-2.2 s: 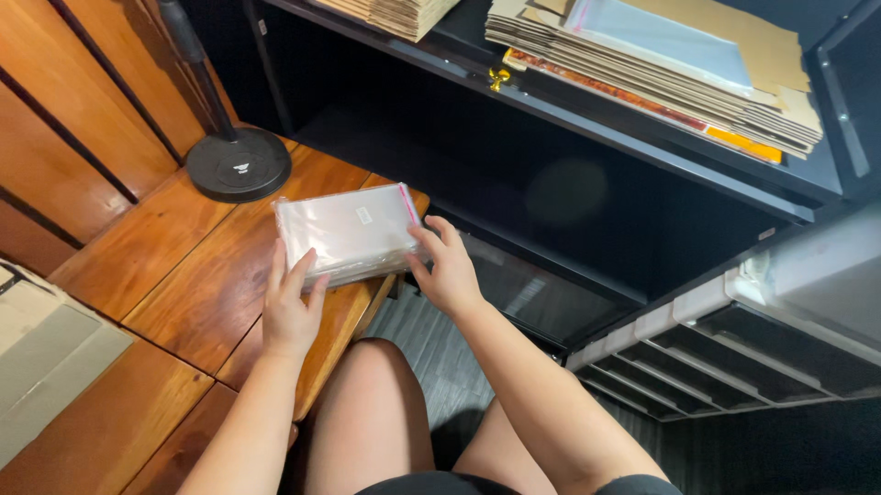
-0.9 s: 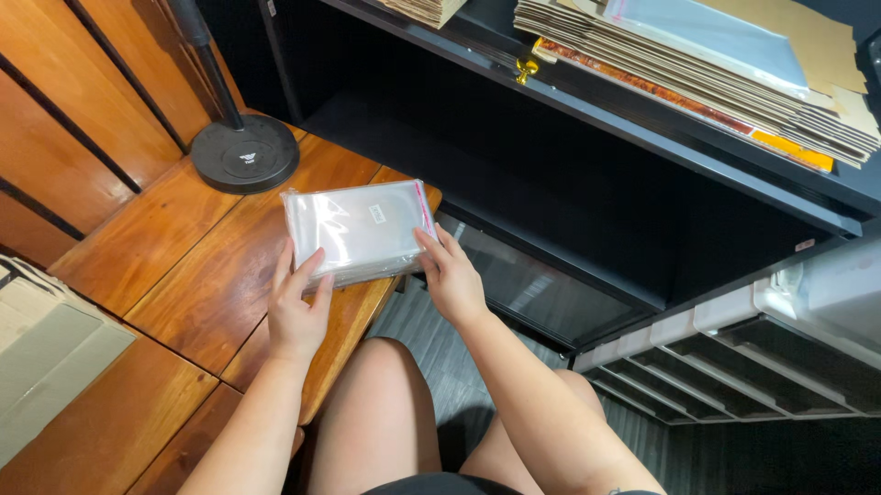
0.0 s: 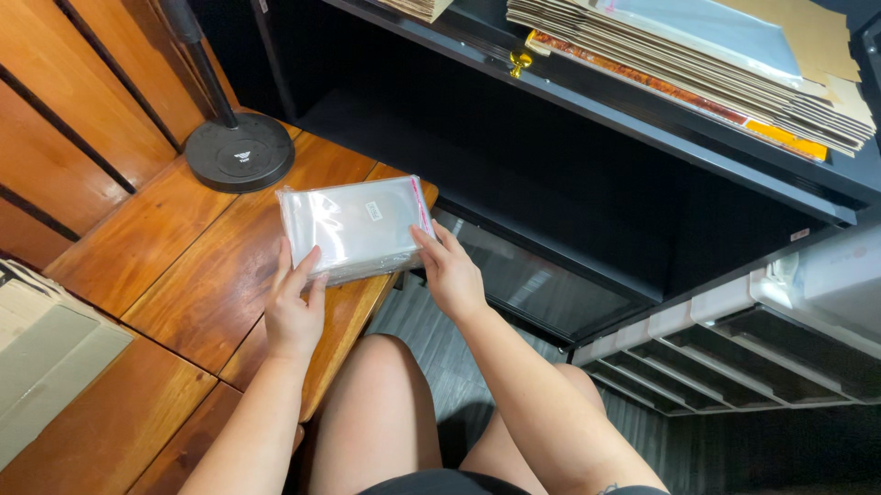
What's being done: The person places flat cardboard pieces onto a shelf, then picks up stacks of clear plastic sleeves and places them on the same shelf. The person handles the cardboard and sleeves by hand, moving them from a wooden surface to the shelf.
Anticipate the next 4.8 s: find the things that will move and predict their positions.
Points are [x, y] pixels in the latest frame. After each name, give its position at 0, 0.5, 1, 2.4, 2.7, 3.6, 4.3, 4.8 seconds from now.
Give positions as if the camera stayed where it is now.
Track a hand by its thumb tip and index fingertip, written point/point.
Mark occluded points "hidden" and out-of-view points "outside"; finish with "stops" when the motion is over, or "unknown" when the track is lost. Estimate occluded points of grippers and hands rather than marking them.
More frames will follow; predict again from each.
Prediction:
clear plastic sleeve pack with pink strip: [355, 226] [355, 226] [356, 227] [356, 239] [357, 241] [515, 112] outside outside
left hand: [323, 278]/[317, 252] [323, 278]/[317, 254] [323, 278]/[315, 253] [317, 289]/[309, 266] [315, 284]/[311, 268] [422, 164]/[415, 139] outside outside
right hand: [421, 253]/[412, 226] [422, 255]/[413, 231] [421, 256]/[414, 233] [427, 266]/[422, 243] [426, 262]/[423, 247] [611, 153]/[617, 141] [824, 20]/[847, 2] [787, 43]/[801, 30]

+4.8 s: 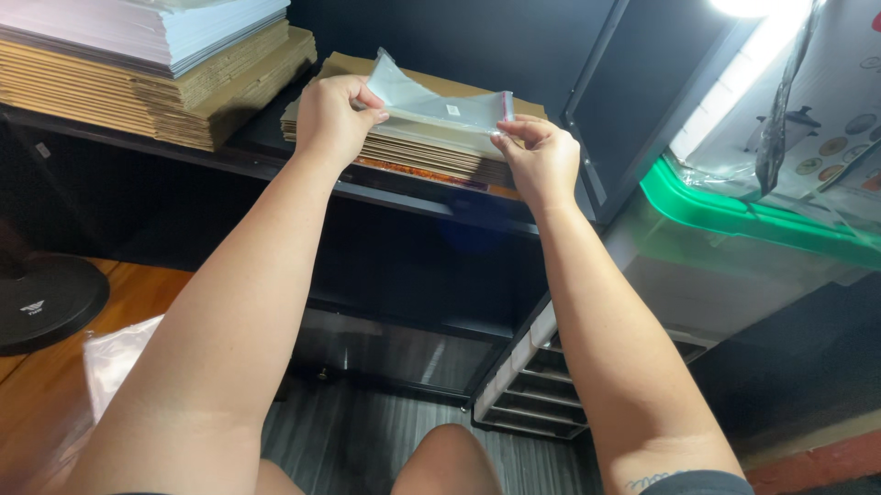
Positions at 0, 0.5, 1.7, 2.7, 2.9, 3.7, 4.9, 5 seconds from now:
clear plastic sleeve pack with pink strip: [440, 104] [433, 119] [428, 135] stops
left hand: [386, 115]/[381, 113] [378, 127]/[377, 125] [159, 372]/[150, 360] [144, 420]/[123, 390] stops
right hand: [493, 135]/[499, 126] [492, 154]/[496, 144] [324, 292]/[313, 288] [264, 360]/[252, 333] stops

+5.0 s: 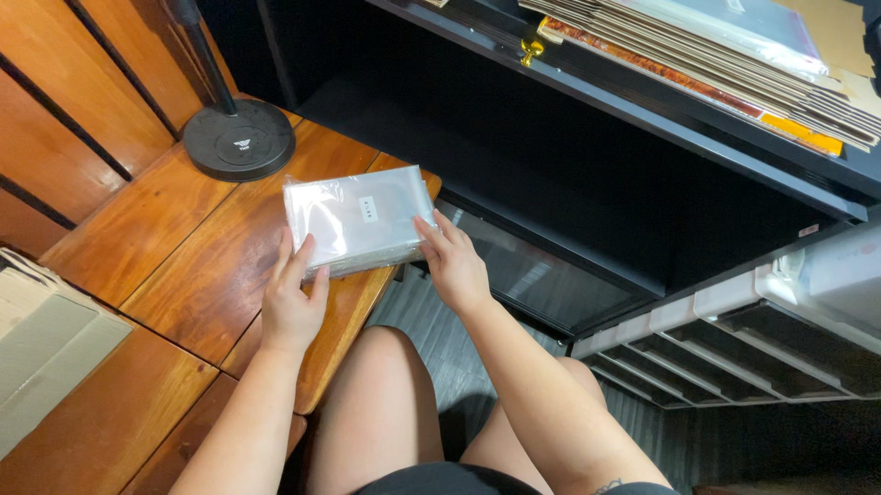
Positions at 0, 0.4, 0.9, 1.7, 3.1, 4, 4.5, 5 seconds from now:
clear plastic sleeve pack with white label: [358, 214] [358, 214] [358, 214] [359, 223] outside outside outside outside
left hand: [324, 272]/[312, 240] [323, 272]/[312, 240] [322, 272]/[312, 242] [317, 267]/[309, 243] [576, 67]/[570, 17] outside outside outside
right hand: [424, 247]/[417, 220] [423, 247]/[417, 220] [423, 247]/[417, 221] [427, 249]/[426, 230] [764, 96]/[810, 37] [812, 30]/outside [785, 48]/[796, 31] [785, 52]/[801, 31]

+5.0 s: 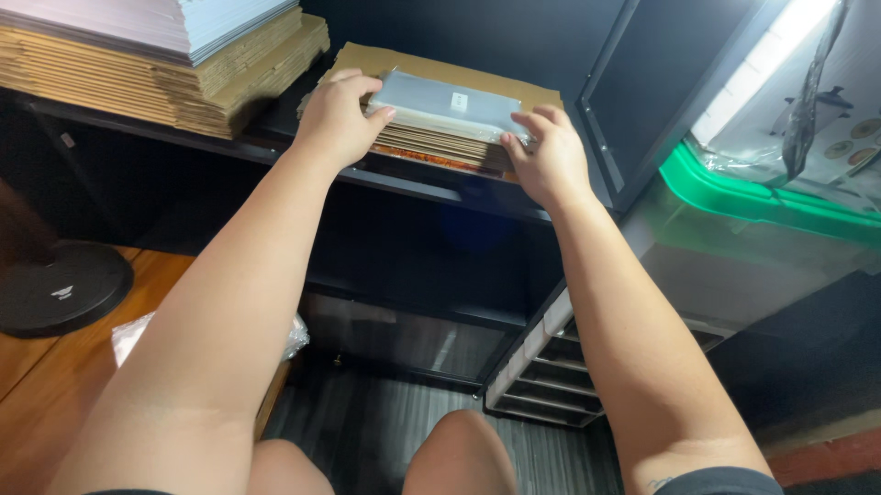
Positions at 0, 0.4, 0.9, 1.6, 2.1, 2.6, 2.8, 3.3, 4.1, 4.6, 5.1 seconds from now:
left hand: [389, 111]/[379, 86] [308, 216]/[301, 189] [176, 390]/[149, 367] [177, 401]/[157, 371] stops
right hand: [505, 134]/[513, 119] [414, 190]/[412, 179] [306, 310]/[300, 294] [277, 353]/[271, 318] [278, 352]/[272, 322] [275, 357]/[270, 325] stops

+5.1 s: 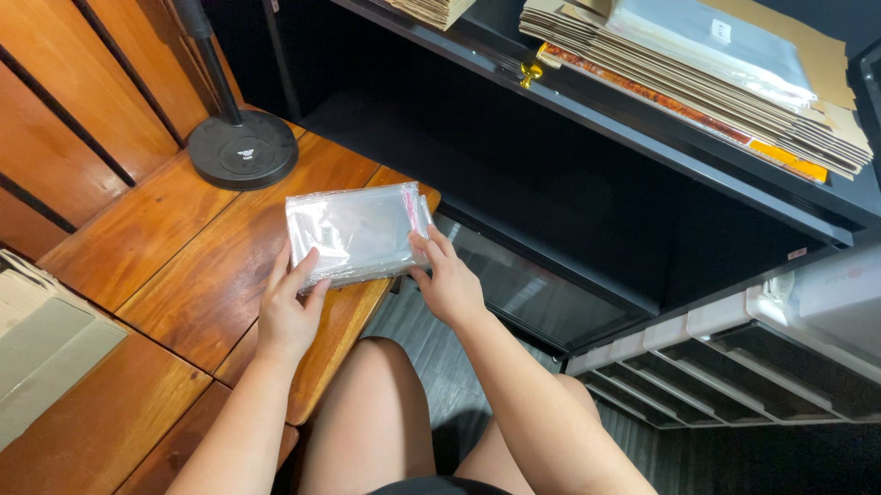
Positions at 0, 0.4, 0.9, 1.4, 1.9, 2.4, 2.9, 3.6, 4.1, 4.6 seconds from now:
clear plastic sleeve pack with pink strip: [354, 231] [354, 231] [354, 232] [354, 245] [362, 250] [434, 186] [677, 18] outside [713, 25] [722, 53]
left hand: [328, 284]/[317, 253] [328, 283]/[317, 253] [327, 288]/[317, 261] [323, 294]/[319, 270] [320, 292]/[317, 271] [371, 251]/[350, 209] [560, 73]/outside [640, 2]/outside [640, 15]/outside [549, 66]/[560, 25]
right hand: [412, 272]/[413, 238] [413, 271]/[414, 239] [416, 275]/[416, 247] [421, 276]/[419, 260] [429, 262]/[430, 250] [529, 211]/[531, 191] [765, 100]/[781, 76] [793, 69]/[819, 30] [781, 81]/[781, 68] [824, 95]/[844, 47]

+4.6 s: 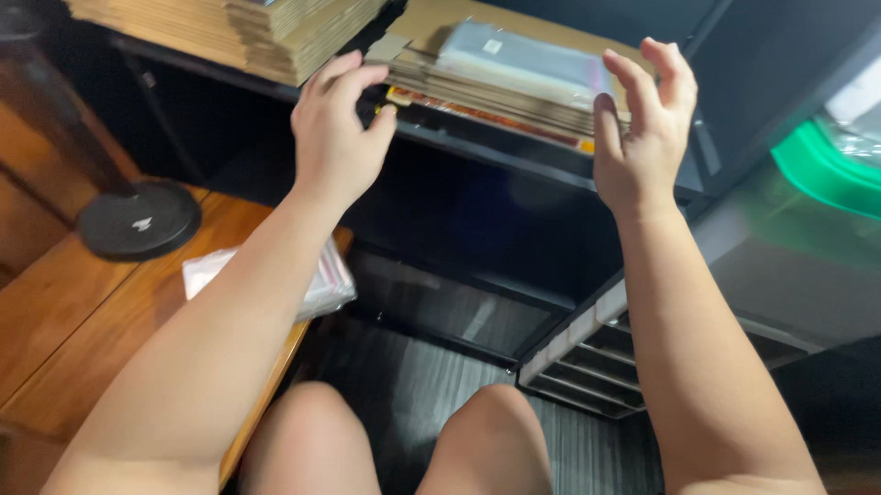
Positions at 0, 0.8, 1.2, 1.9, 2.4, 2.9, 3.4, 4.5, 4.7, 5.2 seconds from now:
left hand: [381, 108]/[382, 72] [222, 330]/[203, 305] [219, 336]/[212, 309] [249, 338]/[222, 305] [246, 337]/[225, 306] [246, 337]/[225, 307] [245, 339]/[226, 308] [249, 348]/[228, 318] [240, 353]/[219, 323] [233, 357]/[218, 334]
right hand: [603, 102]/[602, 63] [330, 282]/[326, 268] [317, 293]/[312, 263] [313, 309]/[314, 273] [312, 309]/[313, 275] [316, 308]/[313, 276] [318, 308]/[313, 277] [327, 312]/[317, 286] [334, 312]/[321, 289] [336, 321]/[327, 302]

